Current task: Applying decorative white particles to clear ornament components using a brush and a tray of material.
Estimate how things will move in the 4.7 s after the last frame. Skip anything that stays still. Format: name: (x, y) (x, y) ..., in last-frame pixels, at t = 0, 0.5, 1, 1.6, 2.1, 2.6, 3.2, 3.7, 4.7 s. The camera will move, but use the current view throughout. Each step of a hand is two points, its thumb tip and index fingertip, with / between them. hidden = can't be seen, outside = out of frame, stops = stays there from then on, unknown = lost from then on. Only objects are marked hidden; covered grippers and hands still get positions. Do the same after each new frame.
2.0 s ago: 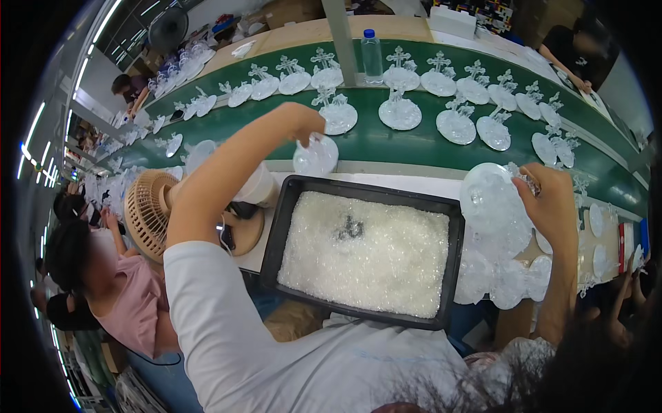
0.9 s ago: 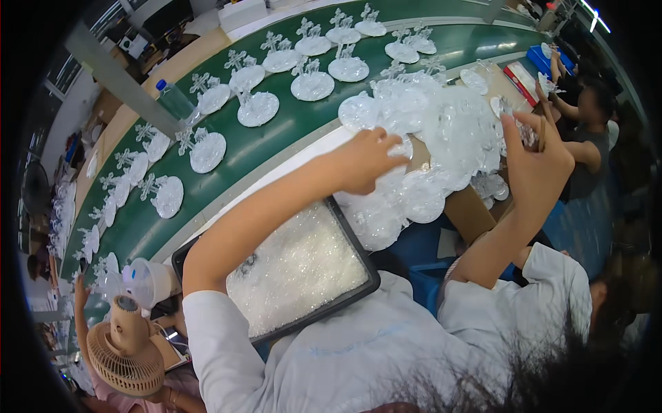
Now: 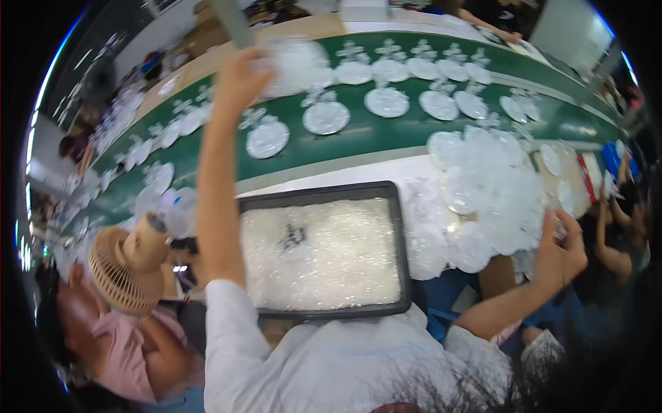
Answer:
clear cross ornament on round base: (514, 219) (414, 214) (335, 227) (343, 246) (334, 252) (321, 248) (321, 248) (321, 248) (327, 236)
clear cross ornament on round base: (296, 66) (244, 137) (427, 103) stops
clear cross ornament on round base: (158, 178) (158, 178) (158, 178) (158, 178) (158, 178) (158, 178) (158, 178) (244, 145) (259, 181)
thin yellow brush: hidden hidden (331, 196) (336, 208) (339, 220) hidden hidden hidden (365, 239)
left hand: (272, 70)/(264, 54) (233, 132)/(226, 130) (302, 238)/(291, 208) (310, 233)/(305, 211) (313, 275)/(312, 236) (320, 271)/(332, 221) (321, 256)/(325, 220) (236, 133)/(236, 129) (288, 261)/(285, 223)
right hand: (549, 210)/(557, 209) (450, 187)/(460, 180) (342, 195)/(344, 190) (343, 216)/(350, 209) (343, 232)/(337, 219) (394, 207)/(392, 182) (443, 245)/(451, 229) (441, 218)/(447, 208) (354, 251)/(357, 245)

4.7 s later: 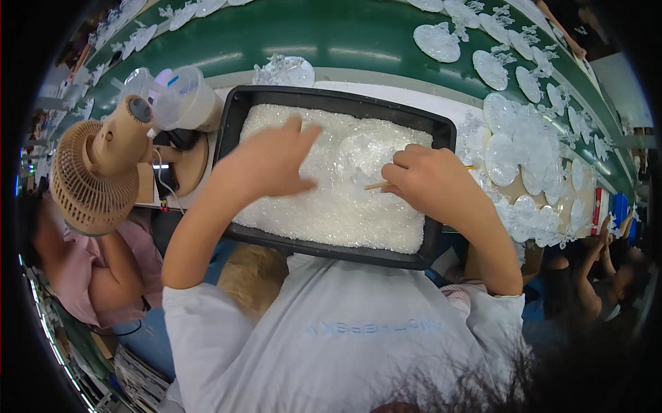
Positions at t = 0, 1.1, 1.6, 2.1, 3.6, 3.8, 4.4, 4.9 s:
clear cross ornament on round base: (368, 160) (363, 162) (346, 164) (329, 161) (331, 114) (335, 115) (333, 117) (332, 112)
thin yellow brush: (414, 179) (432, 189) (412, 197) (403, 218) (454, 166) (405, 173) (426, 177) (398, 189)
left hand: (304, 178)/(312, 130) (291, 128)/(305, 113) (293, 139)/(308, 104) (213, 129)/(282, 84) (271, 67)/(331, 58) (274, 72)/(335, 60) (282, 74)/(337, 65) (297, 91)/(320, 63)
right hand: (395, 187)/(404, 183) (404, 166)/(393, 160) (391, 168)/(378, 162) (380, 165)/(364, 162) (477, 162)/(468, 150) (389, 175)/(396, 165) (397, 177)/(411, 168) (375, 196)/(386, 177)

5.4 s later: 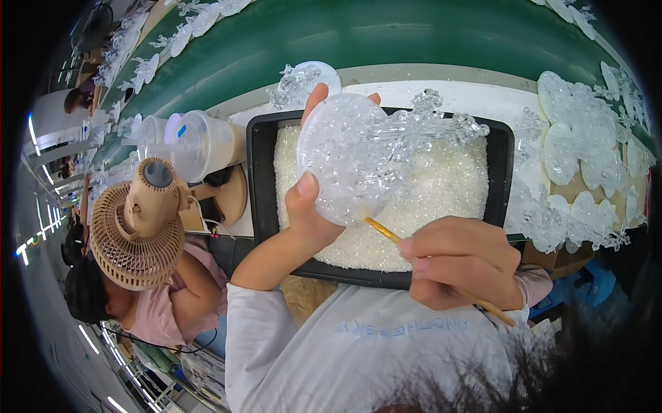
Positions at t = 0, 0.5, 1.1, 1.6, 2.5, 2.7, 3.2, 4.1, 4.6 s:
clear cross ornament on round base: (357, 157) (358, 160) (364, 173) (346, 164) (346, 171) (345, 173) (345, 174) (359, 229) (360, 239)
thin yellow brush: (434, 267) (422, 272) (417, 288) (482, 263) (468, 258) (463, 265) (463, 264) (487, 282) (479, 286)
left hand: (306, 171)/(325, 82) (313, 199)/(312, 86) (332, 223)/(309, 93) (248, 156)/(332, 84) (238, 168)/(334, 81) (241, 159)/(336, 81) (244, 144)/(344, 86) (220, 230)/(364, 120) (245, 224)/(387, 149)
right hand: (414, 266)/(423, 255) (410, 277)/(421, 272) (407, 286)/(410, 289) (469, 284)/(504, 295) (449, 255)/(461, 250) (444, 263)/(457, 259) (436, 270)/(455, 258) (477, 313)/(510, 299) (449, 322)/(489, 295)

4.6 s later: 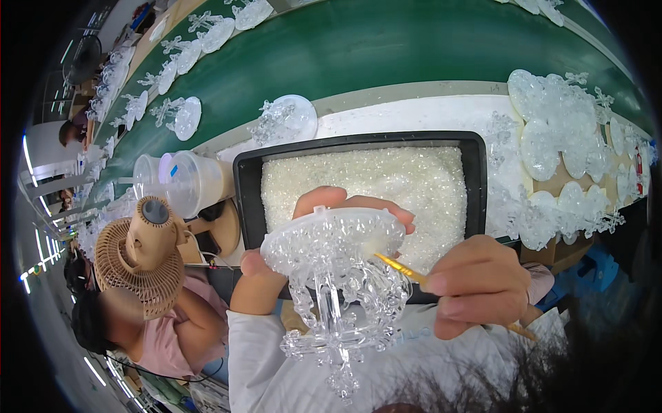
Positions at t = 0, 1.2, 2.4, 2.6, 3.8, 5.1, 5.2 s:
clear cross ornament on round base: (332, 260) (336, 223) (334, 218) (347, 219) (599, 114) stops
clear cross ornament on round base: (185, 117) (185, 117) (185, 117) (185, 117) (323, 50) (400, 241) (393, 246)
thin yellow brush: (450, 293) (468, 298) (515, 280) (432, 289) (294, 30) (447, 233) (455, 233)
left hand: (232, 254)/(347, 178) (231, 184)/(331, 128) (231, 184)/(320, 123) (260, 196)/(357, 137) (391, 216)/(406, 179) (381, 260)/(381, 202) (377, 250)/(368, 196)
right hand: (426, 329)/(458, 300) (455, 339)/(479, 313) (484, 342)/(509, 324) (396, 237)/(389, 213) (305, 32)/(304, 26) (440, 249)/(442, 234) (430, 249)/(447, 236)

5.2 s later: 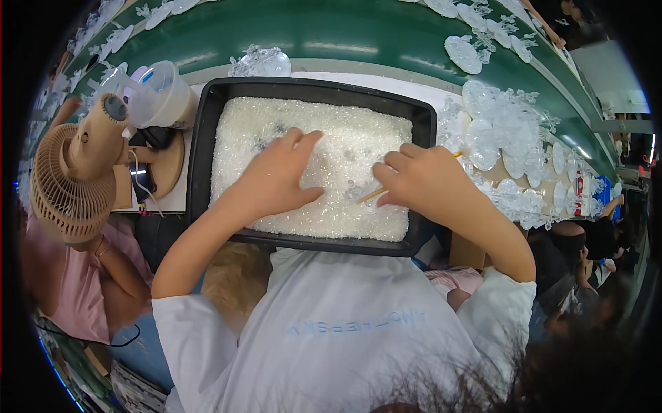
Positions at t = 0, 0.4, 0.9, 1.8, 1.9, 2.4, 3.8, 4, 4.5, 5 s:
clear cross ornament on round base: (262, 64) (262, 64) (262, 64) (262, 64) (262, 64) (262, 64) (333, 152) (326, 164) (346, 167) (331, 163)
clear cross ornament on round base: (352, 173) (353, 163) (331, 177) (368, 34) (372, 21) (372, 62) stops
thin yellow brush: (408, 179) (387, 190) (412, 193) (462, 30) (437, 3) hidden (378, 154) (365, 153) (380, 169) (383, 214)
left hand: (326, 194)/(328, 137) (316, 197)/(322, 146) (307, 165)/(301, 120) (273, 145)/(284, 121) (284, 143)/(284, 145) (327, 161)/(337, 126) (313, 194)/(321, 141) (323, 192)/(326, 140) (320, 193)/(324, 146) (287, 153)/(300, 122)
right hand: (381, 194)/(400, 180) (369, 187)/(383, 184) (384, 167)/(377, 185) (418, 17)/(419, 38) (399, 6)/(407, 21) (288, 66)/(275, 46) (368, 178)/(358, 170) (357, 169)/(365, 162) (364, 166)/(384, 167) (372, 195)/(378, 187)

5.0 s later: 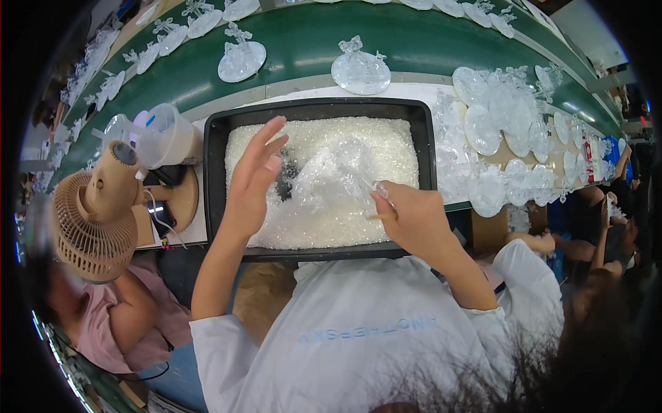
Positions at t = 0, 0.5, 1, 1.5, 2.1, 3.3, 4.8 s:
clear cross ornament on round base: (336, 176) (321, 175) (298, 44) (275, 87) stops
clear cross ornament on round base: (241, 60) (241, 60) (277, 49) (303, 43) outside (355, 180) (324, 167)
thin yellow brush: (393, 216) (379, 237) (362, 17) (283, 10) outside (387, 187) (391, 198)
left hand: (291, 173)/(300, 141) (237, 159)/(274, 125) (210, 132)/(232, 108) (312, 169)/(320, 148) (308, 206)/(326, 169) (325, 206)/(318, 157) (272, 242)/(282, 162)
right hand: (379, 200)/(383, 190) (380, 199)/(378, 180) (347, 40)/(364, 44) (275, 29)/(293, 22) outside (370, 202)/(389, 188) (379, 164)/(370, 173)

